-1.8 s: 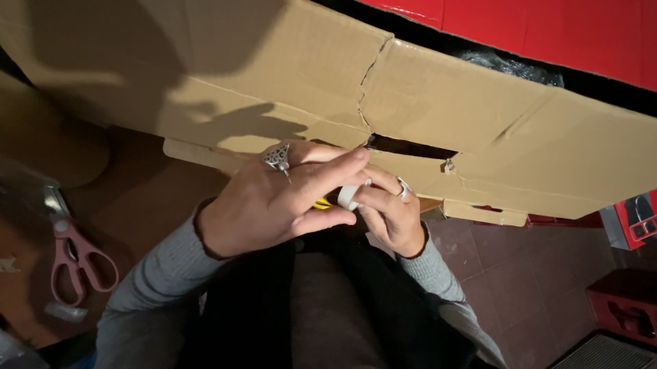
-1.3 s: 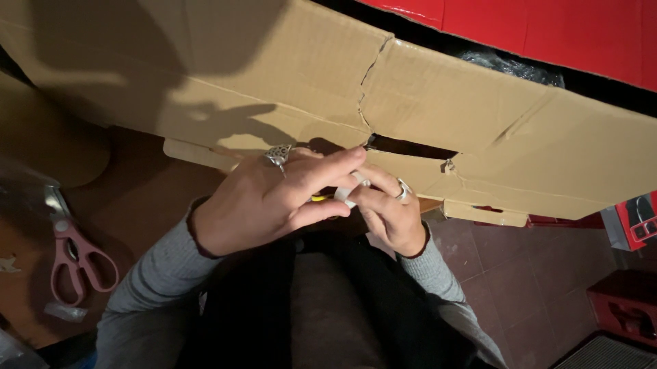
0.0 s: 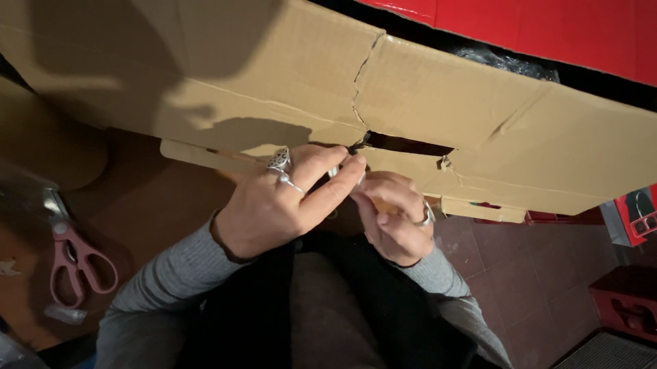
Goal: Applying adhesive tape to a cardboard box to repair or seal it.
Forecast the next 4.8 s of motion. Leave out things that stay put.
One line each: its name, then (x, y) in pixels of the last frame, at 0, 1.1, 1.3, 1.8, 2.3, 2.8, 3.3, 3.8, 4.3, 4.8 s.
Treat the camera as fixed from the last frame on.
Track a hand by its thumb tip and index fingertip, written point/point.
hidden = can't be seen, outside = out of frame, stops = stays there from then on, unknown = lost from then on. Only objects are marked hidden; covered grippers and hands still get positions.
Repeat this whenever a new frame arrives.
left hand: (333, 181)/(356, 159) (336, 186)/(352, 166) (339, 180)/(354, 171) (335, 174)/(354, 170) (334, 185)/(357, 164) (338, 186)/(355, 166) (330, 186)/(348, 166) (334, 198)/(350, 165) (324, 189)/(348, 166) (326, 191)/(351, 167)
right hand: (348, 193)/(386, 216) (349, 198)/(397, 225) (349, 200)/(398, 225) (352, 199)/(379, 207) (341, 195)/(379, 222) (349, 195)/(374, 218) (349, 195)/(369, 207) (338, 195)/(379, 223) (344, 200)/(367, 219) (341, 196)/(375, 222)

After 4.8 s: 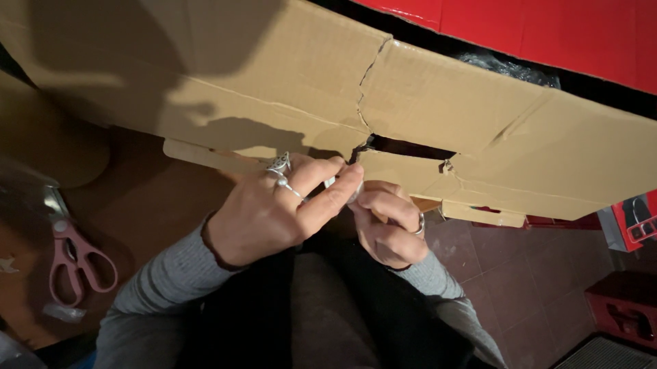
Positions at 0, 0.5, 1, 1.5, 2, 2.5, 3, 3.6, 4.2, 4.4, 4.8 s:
left hand: (329, 192)/(355, 168) (327, 191)/(351, 169) (330, 201)/(354, 175) (333, 209)/(354, 174) (343, 201)/(355, 169) (335, 197)/(351, 168) (336, 205)/(352, 174) (333, 195)/(350, 170) (337, 190)/(350, 175) (343, 192)/(350, 178) (338, 195)/(354, 179)
right hand: (342, 197)/(377, 224) (347, 224)/(357, 224) (343, 207)/(371, 236) (339, 203)/(385, 235) (354, 200)/(369, 195) (350, 202)/(361, 195) (350, 198)/(361, 199) (344, 204)/(393, 219) (344, 206)/(375, 225) (351, 222)/(368, 225) (344, 211)/(384, 248)

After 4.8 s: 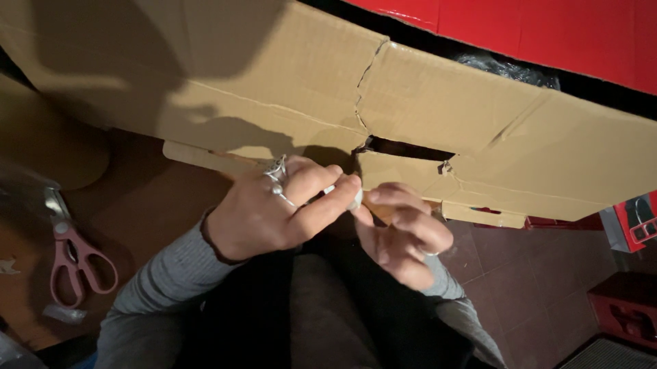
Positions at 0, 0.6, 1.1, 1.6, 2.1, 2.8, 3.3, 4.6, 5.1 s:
left hand: (337, 196)/(353, 180) (335, 192)/(348, 179) (336, 189)/(346, 176) (348, 189)/(352, 178) (352, 190)/(354, 181) (342, 189)/(357, 187) stops
right hand: (344, 212)/(383, 248) (346, 202)/(373, 244) (350, 198)/(362, 231) (340, 206)/(374, 253) (346, 197)/(371, 242) (345, 203)/(379, 257) (345, 204)/(381, 255) (358, 196)/(373, 191) (354, 195)/(369, 192)

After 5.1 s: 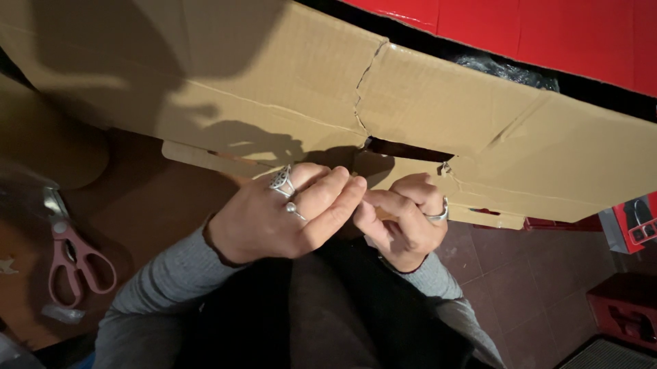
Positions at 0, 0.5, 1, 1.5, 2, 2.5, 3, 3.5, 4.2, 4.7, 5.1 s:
small roll of clear tape: hidden (352, 193) (345, 187) (358, 190) (347, 191) (354, 191) (380, 187) (369, 191) (338, 170) (342, 162) (345, 160)
left hand: (346, 189)/(357, 176) (341, 200)/(352, 171) (349, 204)/(345, 169) (362, 220)/(361, 164) (333, 193)/(339, 181) (333, 184)/(336, 180) (305, 138)/(292, 134) (346, 99)/(340, 91) (353, 53)/(370, 55) (370, 65)/(385, 43) (355, 102)/(363, 9)
right hand: (356, 195)/(372, 192) (359, 195)/(373, 196) (363, 195)/(376, 190) (341, 205)/(358, 192) (343, 202)/(347, 193) (343, 210)/(353, 188) (370, 192)/(382, 193) (353, 192)/(374, 199) (335, 188)/(330, 172) (340, 180)/(335, 166) (343, 178)/(338, 164)

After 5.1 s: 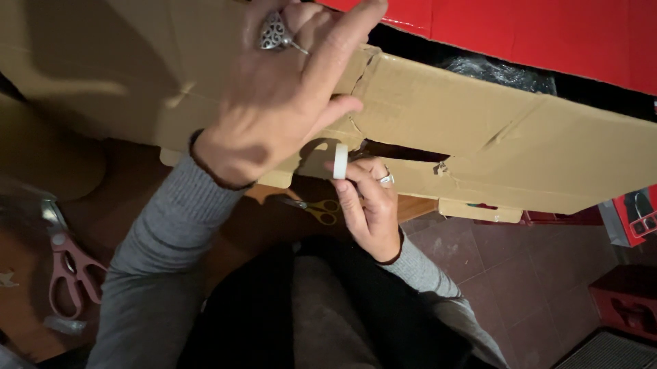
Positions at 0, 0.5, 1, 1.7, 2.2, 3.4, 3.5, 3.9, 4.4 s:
left hand: (348, 103)/(350, 12) (348, 103)/(361, 52) (359, 82)/(359, 45) (365, 71)/(356, 55) (349, 107)/(352, 63) (344, 120)/(353, 62) (344, 120)/(355, 61) (335, 110)/(356, 64) (349, 135)/(341, 97)

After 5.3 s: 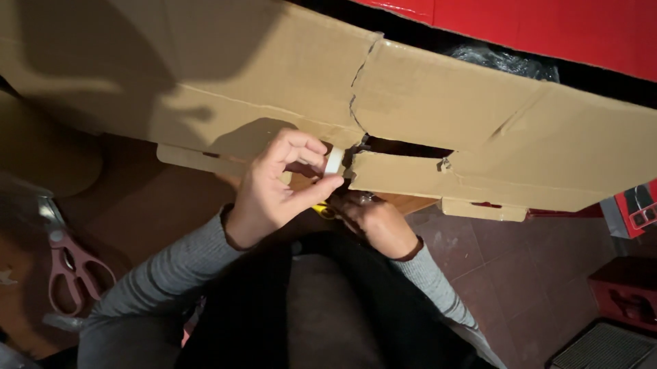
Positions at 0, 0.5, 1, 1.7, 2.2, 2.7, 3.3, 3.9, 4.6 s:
small roll of clear tape: (334, 163) (336, 161) (337, 158) (333, 172) (333, 174) (332, 181) (335, 186) (344, 181) (356, 184)
small yellow-handled scissors: (320, 209) (319, 208) (328, 219) (391, 153) (374, 150) (376, 153) (406, 199) (356, 202) (307, 205)
left hand: (333, 181)/(319, 151) (334, 180)/(335, 134) (332, 174)/(339, 142) (329, 178)/(337, 153) (328, 181)/(337, 157) (329, 192)/(336, 169) (333, 204)/(343, 129) (336, 201)/(343, 145) (349, 211)/(341, 160)
right hand: (347, 218)/(336, 205) (339, 220)/(335, 201) (357, 219)/(351, 208) (426, 162)/(419, 145) (426, 154)/(407, 140) (420, 164)/(407, 140) (424, 192)/(446, 175) (350, 234)/(341, 218) (353, 198)/(362, 184)

